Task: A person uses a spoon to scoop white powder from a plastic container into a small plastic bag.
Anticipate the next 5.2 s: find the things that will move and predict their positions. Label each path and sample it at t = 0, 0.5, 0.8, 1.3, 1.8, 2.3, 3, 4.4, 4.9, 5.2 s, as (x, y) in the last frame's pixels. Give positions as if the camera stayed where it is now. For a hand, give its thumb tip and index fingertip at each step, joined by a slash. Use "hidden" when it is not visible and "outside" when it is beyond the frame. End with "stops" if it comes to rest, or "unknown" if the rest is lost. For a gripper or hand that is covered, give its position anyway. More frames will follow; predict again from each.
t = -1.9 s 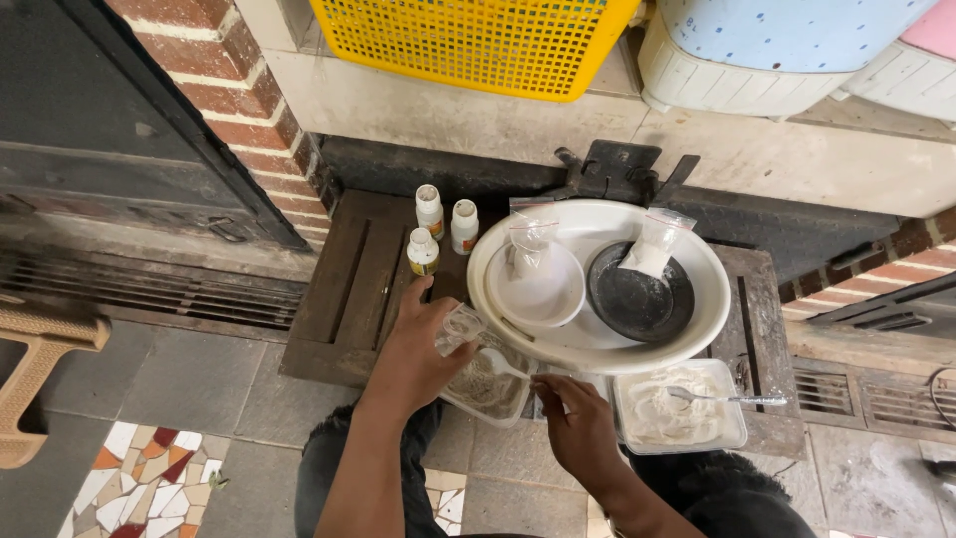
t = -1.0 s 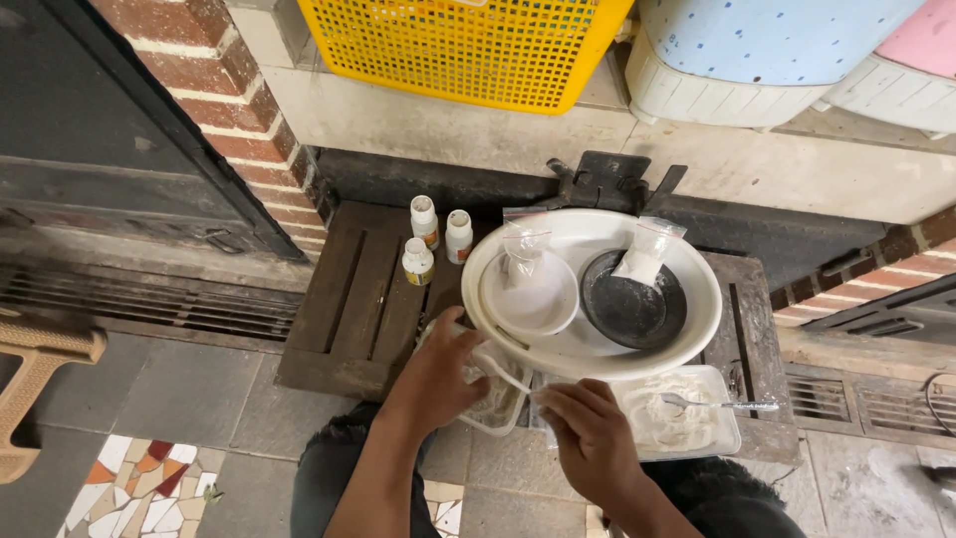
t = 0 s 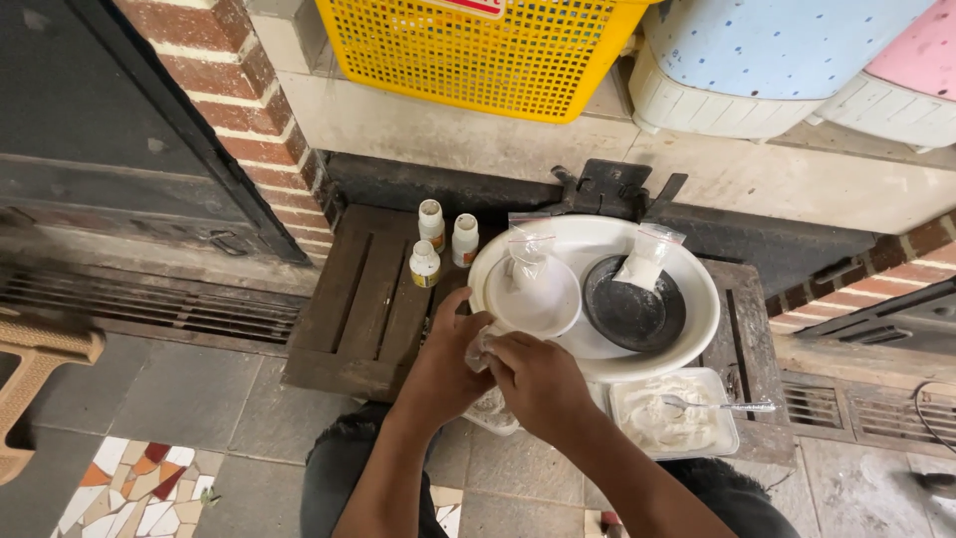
white plastic spoon: (516, 391) (512, 391) (512, 391) (512, 391) (512, 391) (512, 385) (506, 380) (523, 366) (579, 346) (572, 347)
small clear zip bag of powder: (480, 351) (503, 334) (515, 329) (498, 335) (489, 342) (453, 331) (447, 338) (443, 333) (465, 333) (485, 342)
left hand: (508, 360)/(494, 307) (505, 379)/(483, 316) (458, 328)/(465, 322) (457, 323)/(497, 329) (448, 320)/(483, 340) (431, 302)/(448, 323) (420, 306)/(435, 307) (411, 303)/(429, 308) (422, 306)/(438, 331) (440, 311)/(453, 338)
right hand: (491, 358)/(485, 351) (528, 327)/(515, 325) (530, 331)/(519, 327) (509, 339)/(504, 335) (514, 357)/(514, 341) (523, 407)/(518, 388) (531, 390)/(519, 381) (557, 372)/(546, 369) (651, 354)/(629, 358) (627, 359)/(611, 365)

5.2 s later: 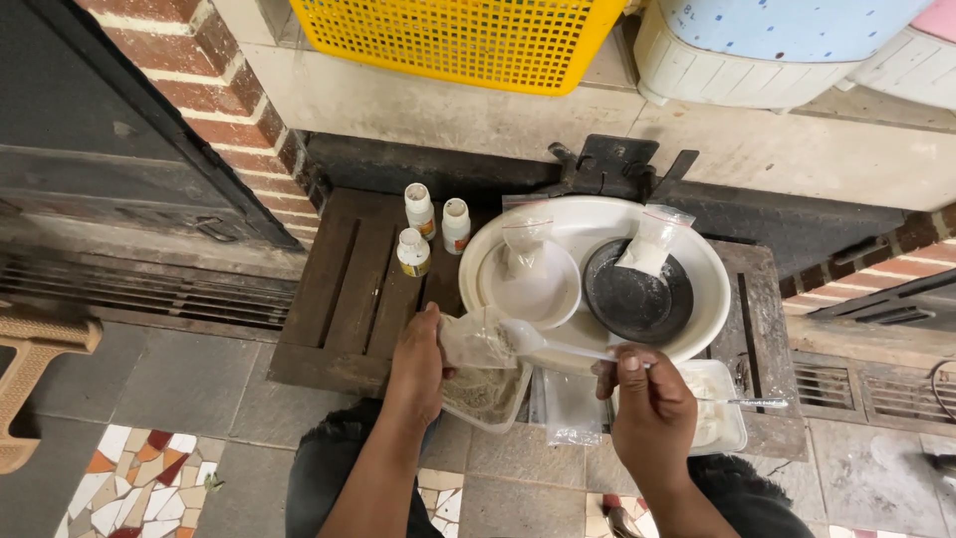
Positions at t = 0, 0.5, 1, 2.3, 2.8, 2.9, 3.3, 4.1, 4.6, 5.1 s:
white plastic spoon: (568, 348) (547, 363) (488, 375) (507, 368) (574, 348) (580, 346) (573, 349) (508, 382) (486, 363) (503, 371)
small clear zip bag of powder: (476, 339) (474, 342) (417, 316) (425, 314) (457, 330) (468, 336) (487, 348) (415, 311) (423, 313) (423, 313)
left hand: (429, 307)/(443, 335) (433, 311)/(458, 329) (389, 304)/(412, 307) (391, 301)/(415, 304) (416, 306)/(440, 328) (427, 309)/(446, 331) (441, 317)/(463, 337) (372, 302)/(402, 312) (382, 304)/(410, 312) (380, 304)/(411, 312)
right hand: (628, 362)/(610, 367) (602, 399)/(588, 389) (516, 386)/(505, 378) (538, 374)/(526, 370) (655, 355)/(631, 359) (667, 356)/(640, 359) (630, 366)/(613, 365) (542, 392)/(519, 381) (506, 395)/(491, 377) (517, 404)/(510, 391)

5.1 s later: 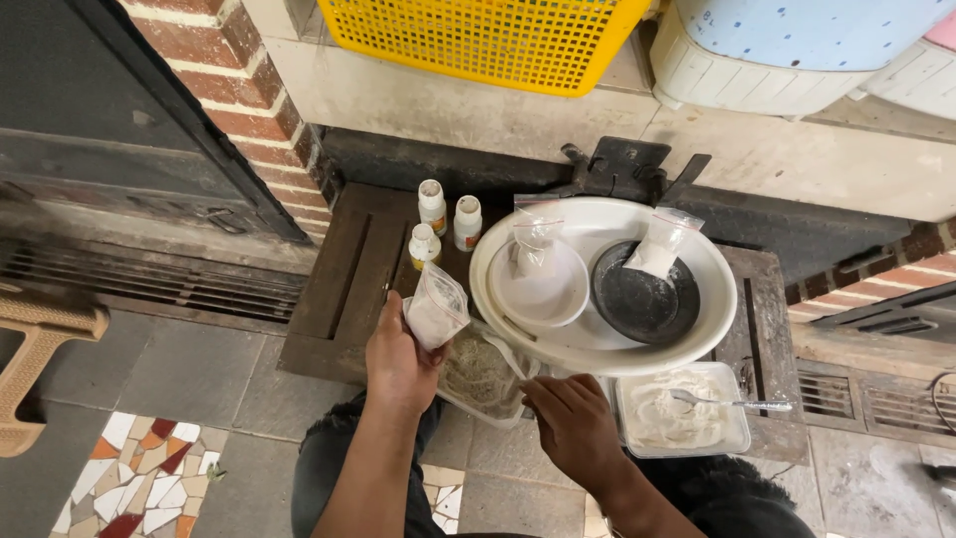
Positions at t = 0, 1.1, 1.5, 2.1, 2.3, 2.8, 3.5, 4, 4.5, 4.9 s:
white plastic spoon: (514, 366) (526, 377) (530, 374) (528, 373) (534, 369) (593, 355) (554, 366) (509, 368) stops
small clear zip bag of powder: (436, 308) (441, 309) (439, 309) (440, 308) (441, 309) (464, 320) (495, 343) (430, 306) (437, 308) (438, 308)
left hand: (394, 298)/(424, 307) (397, 297)/(429, 307) (398, 297)/(428, 308) (397, 298)/(426, 307) (398, 295)/(426, 311) (415, 296)/(436, 306) (446, 303)/(467, 333) (385, 294)/(415, 313) stops
right hand: (527, 399)/(520, 386) (544, 398)/(538, 390) (555, 392)/(546, 383) (557, 384)/(547, 377) (567, 377)/(558, 371) (678, 372)/(650, 370) (598, 402)/(583, 394) (543, 380)/(532, 373) stops

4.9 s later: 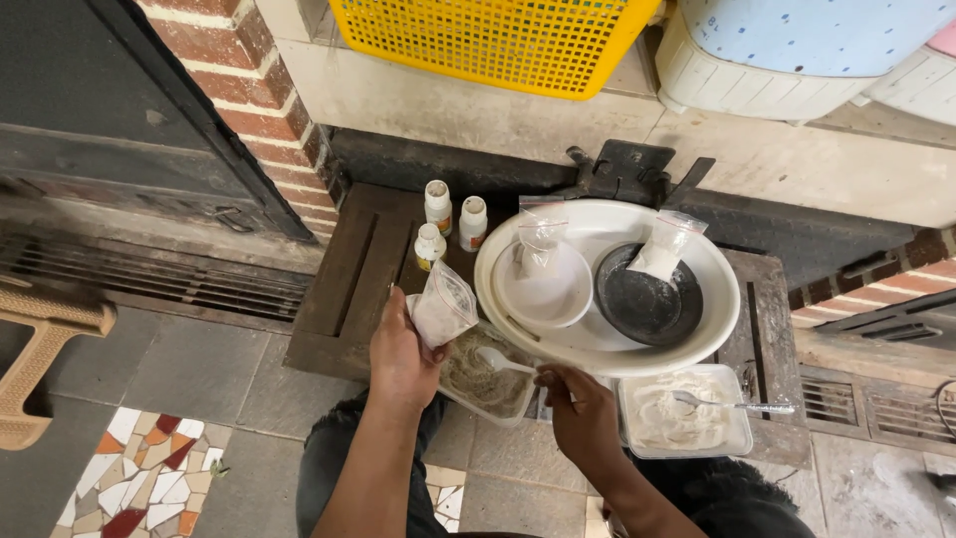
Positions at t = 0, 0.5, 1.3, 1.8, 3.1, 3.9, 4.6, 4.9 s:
white plastic spoon: (518, 368) (571, 351) (552, 365) (495, 366) (523, 363) (520, 371) (529, 363) (520, 367)
small clear zip bag of powder: (442, 306) (453, 306) (503, 345) (431, 304) (443, 306) stops
left hand: (396, 292)/(419, 315) (404, 288)/(430, 306) (459, 305)/(466, 349) (384, 290)/(412, 308) (394, 290)/(418, 312) stops
right hand: (551, 379)/(538, 372) (649, 357)/(621, 377) (586, 398)/(577, 386) (529, 390)/(517, 379) (553, 379)/(545, 372) (550, 381)/(540, 373) (567, 367)/(555, 364) (551, 381)/(540, 371)

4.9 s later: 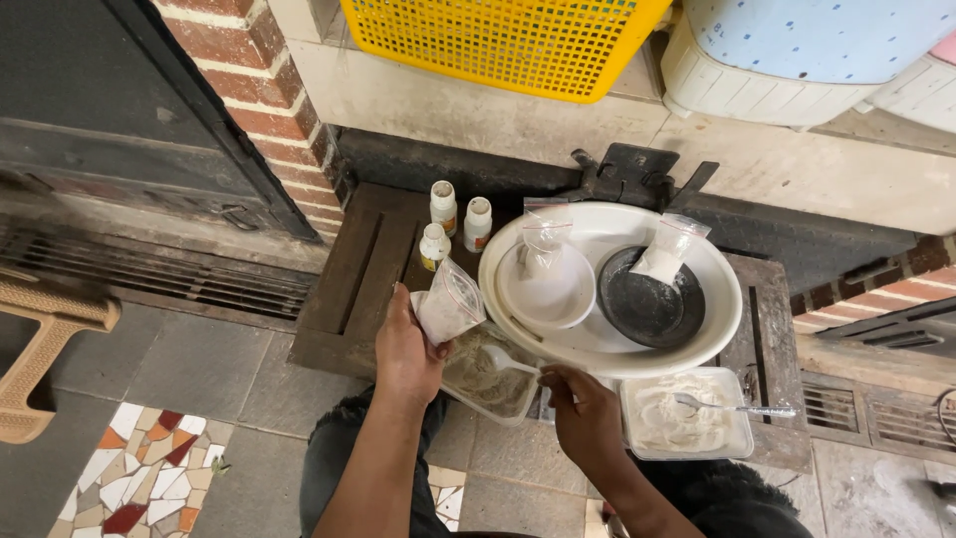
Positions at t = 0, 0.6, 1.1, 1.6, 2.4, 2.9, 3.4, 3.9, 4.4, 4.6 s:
white plastic spoon: (523, 368) (564, 355) (592, 342) (557, 360) (521, 357) (515, 366) (525, 358) (520, 364) (528, 362) (551, 361)
small clear zip bag of powder: (448, 305) (458, 306) (491, 333) (498, 339) (447, 302) (452, 302) stops
left hand: (399, 289)/(426, 312) (409, 284)/(436, 309) (447, 295)/(457, 331) (456, 299)/(480, 330) (401, 290)/(430, 305) stops
right hand: (554, 382)/(543, 372) (632, 360)/(612, 371) (659, 359)/(637, 360) (609, 395)/(588, 384) (547, 384)/(539, 372) (544, 384)/(535, 371) (553, 380)/(545, 368) (547, 379)/(540, 371) (564, 372)/(555, 364) (599, 366)/(585, 364)

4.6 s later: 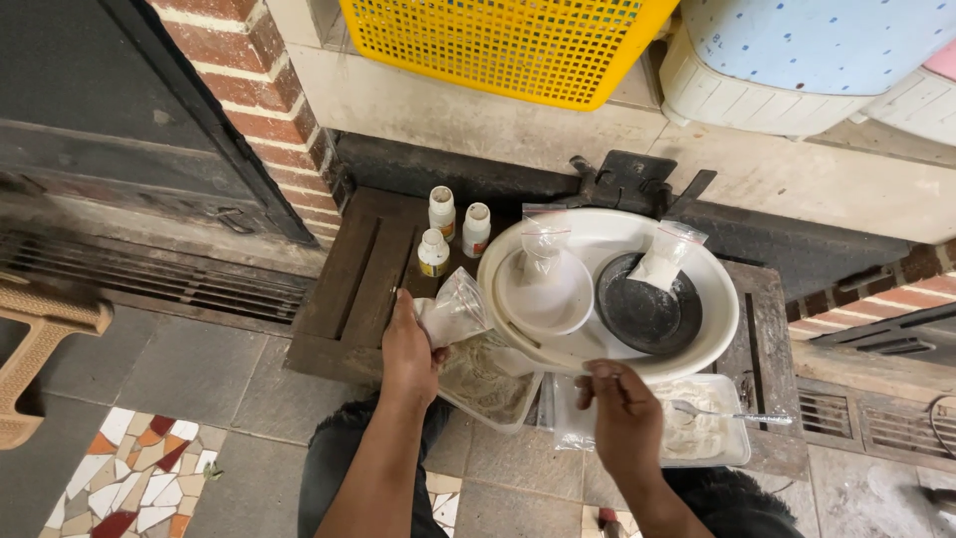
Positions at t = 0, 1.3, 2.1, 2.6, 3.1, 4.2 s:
white plastic spoon: (550, 368) (574, 363) (496, 375) (500, 369) (564, 359) (561, 363)
small clear zip bag of powder: (454, 311) (471, 329) (451, 309) (452, 308) (453, 308) (484, 335)
left hand: (403, 293)/(433, 316) (425, 296)/(446, 334) (400, 292)/(430, 315) (399, 291)/(430, 313) (399, 290)/(432, 314) (434, 297)/(464, 329)
right hand: (598, 373)/(583, 371) (629, 398)/(615, 385) (520, 398)/(513, 385) (535, 380)/(523, 376) (631, 377)/(615, 373) (615, 406)/(601, 397)

